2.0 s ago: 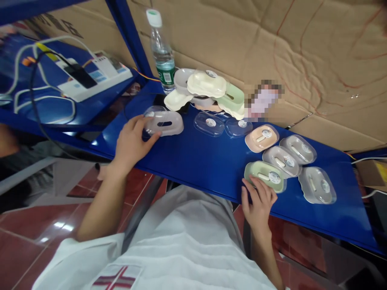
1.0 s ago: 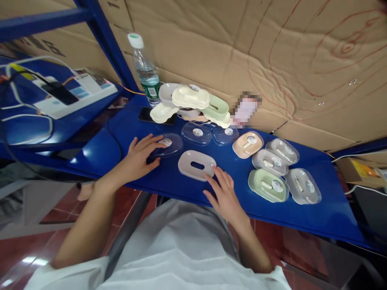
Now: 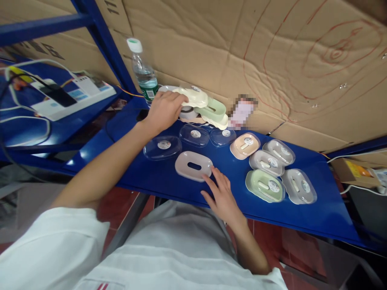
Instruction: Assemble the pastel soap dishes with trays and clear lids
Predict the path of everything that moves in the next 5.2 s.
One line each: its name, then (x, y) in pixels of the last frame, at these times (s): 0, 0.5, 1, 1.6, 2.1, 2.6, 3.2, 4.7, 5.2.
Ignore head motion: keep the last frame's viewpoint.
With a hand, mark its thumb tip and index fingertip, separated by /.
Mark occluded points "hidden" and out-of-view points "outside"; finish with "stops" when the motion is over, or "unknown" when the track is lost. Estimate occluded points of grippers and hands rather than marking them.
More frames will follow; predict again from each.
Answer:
grey soap dish: (194, 166) (210, 168) (221, 165) (201, 175) (199, 175) (199, 173) (200, 172) (232, 170) (238, 168)
clear lid: (163, 147) (163, 147) (163, 147) (163, 147) (162, 147) (199, 170) (200, 170) (234, 167) (239, 167)
cream tray: (193, 97) (191, 109) (190, 139) (202, 175) (199, 174) hidden hidden hidden hidden
green soap dish with lid: (265, 186) (265, 186) (265, 186) (265, 186) (265, 186) (265, 186) (265, 186) (264, 186) (279, 189)
left hand: (181, 106)/(187, 102) (177, 115)/(181, 115) (176, 150)/(183, 150) (188, 186)/(196, 177) (173, 170)/(179, 155) (185, 183)/(194, 165) (193, 185)/(203, 168) (192, 185)/(200, 169) (225, 178)/(238, 153)
right hand: (204, 191)/(202, 176) (212, 186)/(213, 184) (220, 186)/(225, 187) (211, 191)/(203, 186) (208, 192)/(201, 184) (207, 191)/(214, 172) (208, 188)/(210, 169) (238, 185)/(253, 171) (276, 195)/(311, 187)

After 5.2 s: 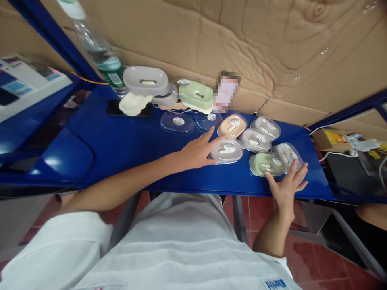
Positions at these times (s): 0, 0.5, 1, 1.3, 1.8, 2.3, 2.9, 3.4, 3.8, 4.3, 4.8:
grey soap dish: (226, 151) (234, 149) (234, 147) (233, 146) stops
clear lid: (227, 149) (235, 147) (236, 145) stops
green soap dish with lid: (267, 164) (267, 159) (263, 159) (264, 158) stops
clear lid: (177, 122) (177, 122) (177, 122) (177, 122) (167, 138) (172, 150) (196, 158) (195, 158) (195, 158) (207, 153) (199, 153)
cream tray: (134, 103) (134, 103) (134, 103) (134, 103) (134, 103) (134, 103) (134, 103) (138, 101) (143, 108) (181, 145) (188, 163)
left hand: (215, 162)/(225, 135) (229, 163)/(235, 136) (229, 161)/(237, 132) (222, 160)/(230, 132) (160, 153)/(167, 145) (167, 164)/(176, 155) (180, 156)/(185, 144) (145, 116)/(136, 102) (141, 127)/(143, 115) (173, 171)/(177, 168) (184, 175)/(187, 156)
right hand: (264, 170)/(294, 159) (265, 167)/(279, 154) (259, 170)/(269, 158) (259, 170)/(267, 159) (257, 166)/(266, 157) (257, 165)/(272, 153) (205, 178)/(201, 163) unknown

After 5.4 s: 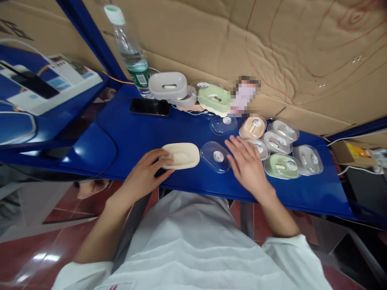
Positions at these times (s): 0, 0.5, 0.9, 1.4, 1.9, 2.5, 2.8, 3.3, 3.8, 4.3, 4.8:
clear lid: (216, 156) (216, 156) (216, 156) (216, 156) (216, 156) (222, 167) (195, 165) (185, 166) (186, 168) stops
cream tray: (180, 155) (181, 156) (181, 156) (181, 167) (184, 157) (186, 169) hidden hidden hidden hidden hidden
green soap dish: (214, 98) (213, 101) (202, 124) (180, 155) (183, 156) (186, 169) (192, 172) (187, 170) stops
cream tray: hidden hidden (201, 137) (212, 142) stops
cream tray: hidden hidden (204, 115) (205, 125) stops
left hand: (171, 169)/(173, 162) (172, 168)/(175, 166) (173, 169)/(174, 157) (175, 172)/(177, 154) (174, 170)/(179, 160) (180, 183)/(181, 166) (187, 188)/(184, 156) (185, 187)/(184, 158) stops
right hand: (228, 155)/(222, 140) (221, 109)/(221, 104) (216, 139)/(215, 133) (198, 167)/(190, 165) (200, 175)/(192, 165) (228, 185)/(231, 165) (211, 187)/(204, 170) (202, 188)/(189, 173) (196, 191)/(189, 170) (195, 189)/(189, 171) (192, 191)/(187, 173)

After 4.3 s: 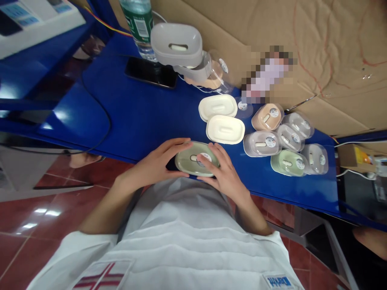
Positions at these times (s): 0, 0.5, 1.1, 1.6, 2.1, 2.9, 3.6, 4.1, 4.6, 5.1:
clear lid: (198, 159) (197, 159) (200, 161) (360, 175) (329, 182) (332, 185) stops
green soap dish: (196, 160) (196, 161) (198, 161) (353, 175) (326, 182) (330, 186) stops
cream tray: (225, 130) (225, 130) (225, 130) (225, 130) (228, 129) (189, 136) (184, 142) (190, 160) (195, 154) (194, 154)
grey soap dish: (177, 45) (177, 45) (177, 45) (177, 45) (177, 45) (177, 45) (183, 102) (192, 148) (196, 153) (195, 155)
clear lid: (220, 72) (220, 72) (220, 72) (220, 72) (220, 72) (220, 72) (220, 72) (220, 72) (220, 72) (228, 78)
left hand: (190, 175)/(192, 144) (191, 174)/(192, 144) (191, 176)/(192, 142) (189, 168)/(193, 149) (206, 153)/(215, 139) (173, 148)/(178, 146) (174, 153)/(175, 145) (177, 162)/(181, 151) (182, 164)/(182, 156) (181, 165)/(182, 156)
right hand: (199, 177)/(195, 158) (196, 179)/(193, 159) (201, 178)/(199, 158) (313, 176)/(365, 180) (308, 177)/(335, 183) (207, 110)/(193, 100) (197, 115)/(186, 111) (197, 165)/(186, 161) (217, 152)/(210, 139) (220, 93)/(224, 71)

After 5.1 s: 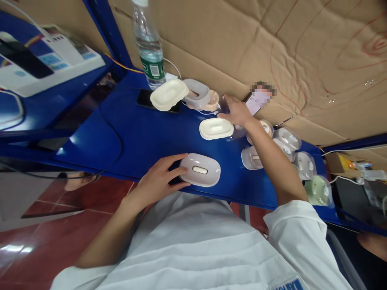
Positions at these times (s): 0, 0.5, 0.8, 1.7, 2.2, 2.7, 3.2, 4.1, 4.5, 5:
cream tray: (216, 128) (216, 128) (216, 128) (216, 128) (216, 128) (216, 128) (218, 130) (201, 151) (207, 175) (223, 167)
grey soap dish: (200, 170) (200, 169) (204, 170) (206, 175) (204, 177) (202, 174) (140, 147) (138, 143) stops
clear lid: (225, 104) (230, 104) (220, 155) (208, 173) (205, 173) (203, 171) (138, 143) (135, 139) stops
peach soap dish: (210, 101) (210, 101) (210, 101) (210, 101) (210, 101) (210, 101) (210, 101) (207, 105) (205, 156) (213, 162)
left hand: (187, 180)/(187, 172) (187, 180)/(188, 171) (195, 182)/(189, 155) (197, 189)/(198, 163) (194, 191)/(198, 164) (195, 190)/(197, 161) (140, 161)/(124, 135) (191, 168)/(199, 161) (193, 172)/(199, 156) (198, 177)/(204, 169)
right hand: (217, 114)/(220, 96) (229, 118)/(232, 102) (223, 171)/(221, 155) (215, 190)/(205, 181) (215, 191)/(202, 185) (210, 188)/(198, 181) (225, 143)/(222, 129) (211, 113)/(207, 110) (216, 169)/(210, 165) (227, 175)/(219, 168)

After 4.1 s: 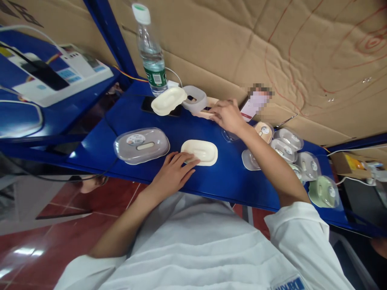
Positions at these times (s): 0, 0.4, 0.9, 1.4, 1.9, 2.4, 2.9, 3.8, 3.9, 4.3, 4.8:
cream tray: (200, 152) (204, 174) (213, 165) (209, 168) (202, 166) (200, 162) hidden hidden hidden hidden hidden
peach soap dish: (207, 110) (205, 158) (214, 163) (209, 167) (202, 165) (199, 161) (199, 164) (208, 181) (212, 185) (264, 191) (278, 194)
clear lid: hidden (217, 115) (217, 115) (217, 115) (215, 113) (218, 109) (202, 158) (209, 179) (214, 183) (267, 190) (281, 194)
grey soap dish: (193, 98) (193, 98) (193, 98) (193, 98) (193, 98) (193, 98) (193, 98) (193, 98) (193, 98) (193, 98) (196, 137)
left hand: (192, 170)/(199, 163) (194, 174)/(200, 157) (198, 178)/(205, 170) (199, 180)/(204, 173) (192, 179)/(195, 168) (191, 176)/(192, 159) (192, 178)/(186, 152) (198, 192)/(197, 175) (199, 196)/(202, 175) (199, 151)/(200, 134) (197, 156)/(197, 141)
right hand: (211, 116)/(207, 114) (216, 171)/(211, 166) (227, 177)/(219, 170) (224, 179)/(218, 167) (219, 124)/(220, 108) (224, 117)/(220, 110) (213, 175)/(205, 162) (212, 197)/(208, 180) (218, 202)/(215, 184) (273, 207)/(272, 190) (284, 215)/(297, 196)

